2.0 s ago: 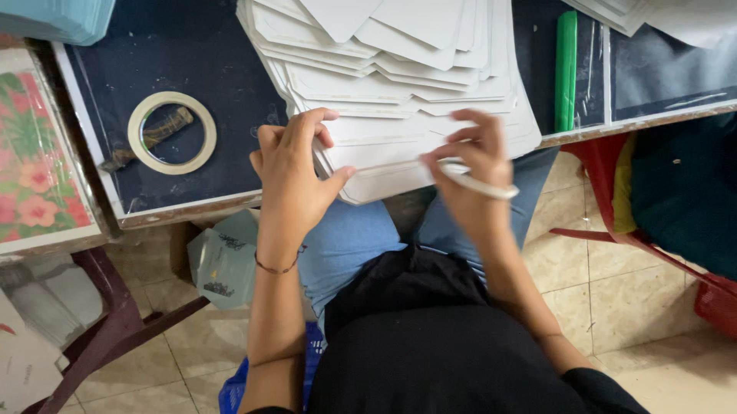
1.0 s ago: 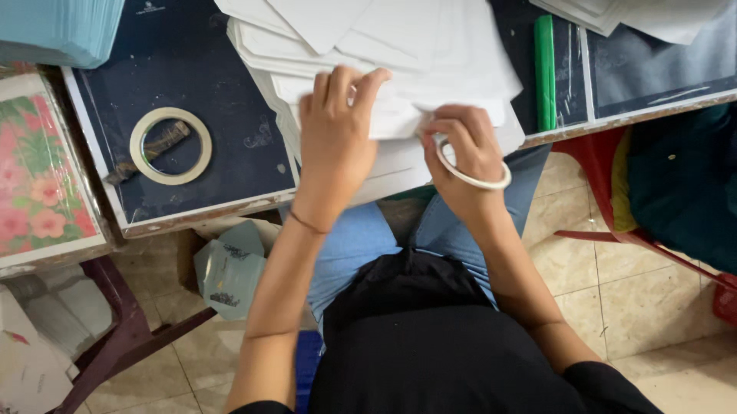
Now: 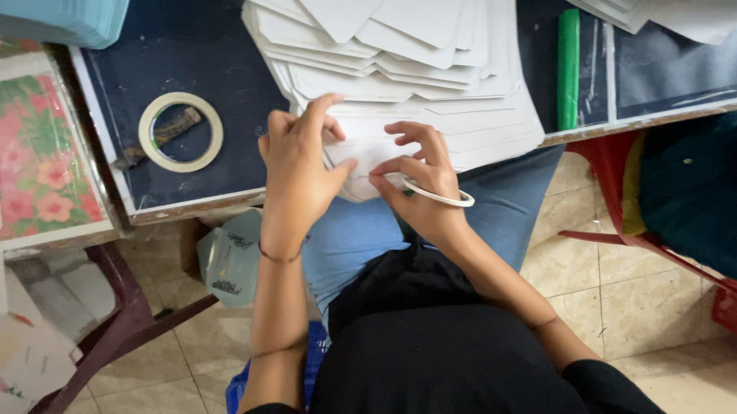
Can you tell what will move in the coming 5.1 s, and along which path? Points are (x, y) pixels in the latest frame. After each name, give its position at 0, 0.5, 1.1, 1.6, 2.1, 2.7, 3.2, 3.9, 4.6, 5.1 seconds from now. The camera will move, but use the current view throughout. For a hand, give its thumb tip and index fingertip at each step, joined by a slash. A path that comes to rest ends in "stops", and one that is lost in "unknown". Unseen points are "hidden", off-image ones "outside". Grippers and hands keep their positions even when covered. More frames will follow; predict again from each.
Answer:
thin white tape roll: (438, 191) (482, 179) (520, 164) (529, 151) (478, 161) (487, 184) (429, 183) (497, 169) (493, 194) (438, 211)
fanned stack of white envelope blanks: (397, 80) (397, 80) (393, 71) (396, 55) (397, 79) stops
left hand: (350, 171)/(341, 100) (354, 185)/(341, 122) (424, 154)/(438, 126) (374, 123)/(382, 122) (397, 148)/(399, 93) (417, 144)/(396, 90) (344, 164)/(332, 109) (349, 172)/(338, 118) (427, 157)/(410, 109) (357, 197)/(352, 140)
right hand: (371, 175)/(376, 172) (428, 156)/(437, 158) (459, 129)/(477, 132) (459, 113)/(476, 124) (433, 135)/(435, 131) (437, 150)/(441, 152) (369, 167)/(374, 162) (444, 149)/(456, 149) (446, 158)/(451, 159) (381, 196)/(387, 193)

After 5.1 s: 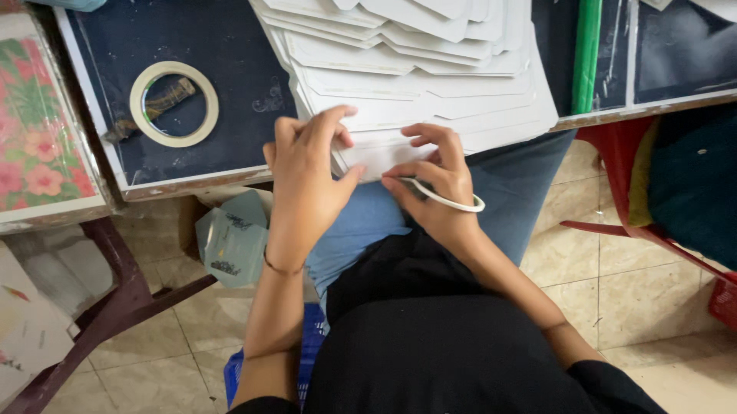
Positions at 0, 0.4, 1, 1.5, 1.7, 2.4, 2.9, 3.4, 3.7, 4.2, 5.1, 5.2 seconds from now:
thin white tape roll: (443, 193) (477, 190) (533, 178) (506, 164) (511, 156) (478, 183) (430, 185) (510, 161) (525, 167) (508, 150) (428, 190) (424, 191)
fanned stack of white envelope blanks: (408, 60) (408, 60) (410, 45) (405, 46) (405, 50) (405, 50) (405, 50) (405, 50) (406, 41) (402, 52) stops
left hand: (359, 177)/(355, 115) (368, 184)/(356, 127) (463, 178)/(464, 124) (402, 106)/(415, 91) (417, 139)/(429, 89) (380, 121)/(373, 69) (363, 174)/(346, 112) (392, 160)/(390, 107) (444, 154)/(457, 116) (417, 130)/(417, 77) (348, 175)/(346, 120) (355, 179)/(342, 125)
right hand: (384, 175)/(390, 172) (424, 158)/(431, 154) (472, 138)/(485, 140) (458, 124)/(463, 128) (458, 125)/(464, 113) (419, 160)/(424, 156) (369, 171)/(375, 161) (454, 144)/(470, 143) (471, 132)/(482, 135) (458, 118)/(461, 116) (371, 171)/(377, 171) (370, 169)/(374, 167)

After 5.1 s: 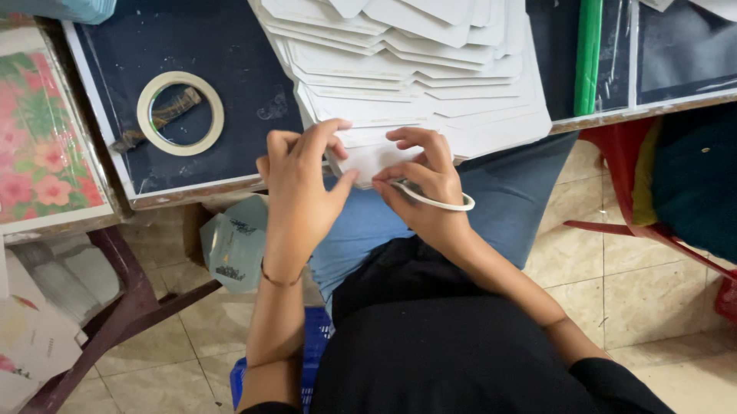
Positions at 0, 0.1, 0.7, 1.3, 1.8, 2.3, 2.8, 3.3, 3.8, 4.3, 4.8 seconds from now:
thin white tape roll: (433, 194) (429, 195) (513, 173) (506, 158) (504, 160) (451, 182) (464, 180) (502, 165) (505, 154) (501, 159) (450, 182)
fanned stack of white envelope blanks: (405, 64) (405, 64) (405, 64) (407, 43) (404, 57) (404, 57) (404, 57) (404, 57) (415, 28) (405, 56) (405, 56)
left hand: (353, 181)/(350, 127) (360, 184)/(347, 132) (403, 171)/(398, 123) (402, 75)/(402, 92) (432, 125)/(413, 83) (356, 148)/(350, 83) (355, 170)/(340, 115) (434, 156)/(431, 110) (366, 85)/(413, 75) (430, 124)/(402, 73) (358, 146)/(348, 91)
right hand: (376, 177)/(381, 176) (375, 174)/(378, 172) (453, 150)/(472, 153) (454, 117)/(466, 120) (457, 128)/(459, 132) (394, 163)/(395, 157) (410, 150)/(415, 151) (449, 136)/(463, 142) (452, 116)/(458, 110) (454, 125)/(460, 133) (387, 163)/(389, 162)

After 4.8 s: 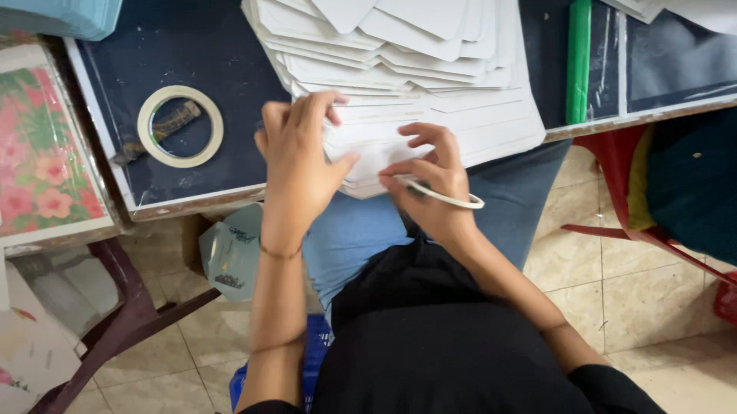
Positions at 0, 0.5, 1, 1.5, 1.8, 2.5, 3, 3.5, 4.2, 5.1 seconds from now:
thin white tape roll: (444, 192) (471, 187) (501, 170) (502, 164) (504, 165) (442, 191) (485, 180) (509, 172) (493, 164) (485, 195)
fanned stack of white envelope blanks: (398, 71) (398, 71) (398, 71) (403, 49) (398, 70) stops
left hand: (354, 158)/(343, 106) (355, 183)/(339, 129) (435, 158)/(436, 112) (368, 102)/(410, 85) (418, 139)/(402, 87) (351, 175)/(342, 112) (356, 186)/(342, 127) (445, 188)/(449, 132) (415, 139)/(400, 89) (428, 133)/(393, 88)
right hand: (382, 175)/(384, 174) (419, 161)/(420, 156) (447, 146)/(461, 147) (451, 132)/(454, 128) (451, 134)/(455, 129) (378, 177)/(385, 174) (434, 154)/(441, 155) (446, 144)/(463, 147) (447, 134)/(449, 134) (444, 153)/(442, 157)

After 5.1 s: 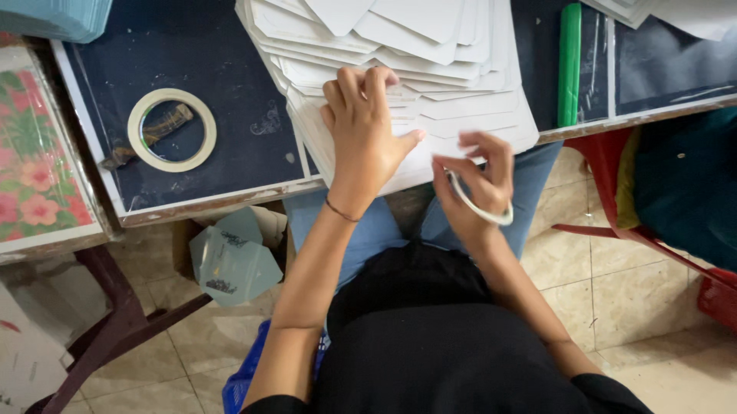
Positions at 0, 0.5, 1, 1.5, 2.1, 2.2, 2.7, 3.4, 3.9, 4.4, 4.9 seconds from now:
thin white tape roll: (479, 197) (424, 194) (499, 172) (516, 174) (488, 169) (497, 166) (478, 197) (475, 186) (503, 174) (492, 161) (486, 188)
left hand: (421, 136)/(387, 91) (340, 180)/(324, 120) (350, 187)/(334, 127) (427, 167)/(442, 135) (416, 151)/(414, 95) (414, 144)/(404, 91) (407, 130)/(401, 83) (350, 189)/(335, 129) (427, 180)/(439, 124) (418, 151)/(415, 91) (420, 139)/(402, 92)
right hand: (437, 155)/(436, 159) (363, 177)/(367, 176) (442, 152)/(457, 153) (453, 140)/(471, 146) (443, 140)/(447, 140) (447, 136)/(460, 117) (424, 166)/(428, 158) (423, 162)/(431, 160) (444, 146)/(459, 148) (444, 132)/(452, 134) (440, 146)/(443, 153)

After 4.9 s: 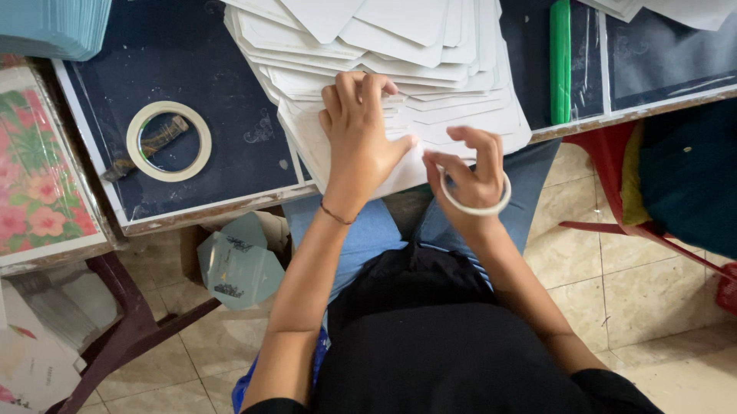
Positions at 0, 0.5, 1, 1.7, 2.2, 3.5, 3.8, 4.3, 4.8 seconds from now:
thin white tape roll: (476, 190) (412, 203) (483, 183) (502, 175) (498, 164) (490, 194) (488, 191) (486, 177) (487, 179)
left hand: (411, 142)/(389, 98) (332, 196)/(322, 138) (342, 199)/(324, 150) (398, 125)/(392, 124) (410, 147)/(395, 99) (352, 206)/(338, 162) (403, 183)/(397, 138) (368, 109)/(380, 112) (413, 148)/(392, 105)
right hand: (429, 149)/(432, 156) (353, 193)/(356, 190) (427, 162)/(438, 163) (443, 134)/(457, 138) (444, 138)/(452, 132) (432, 168)/(449, 170) (435, 163)/(449, 168) (438, 137)/(443, 142) (439, 147)/(438, 149)

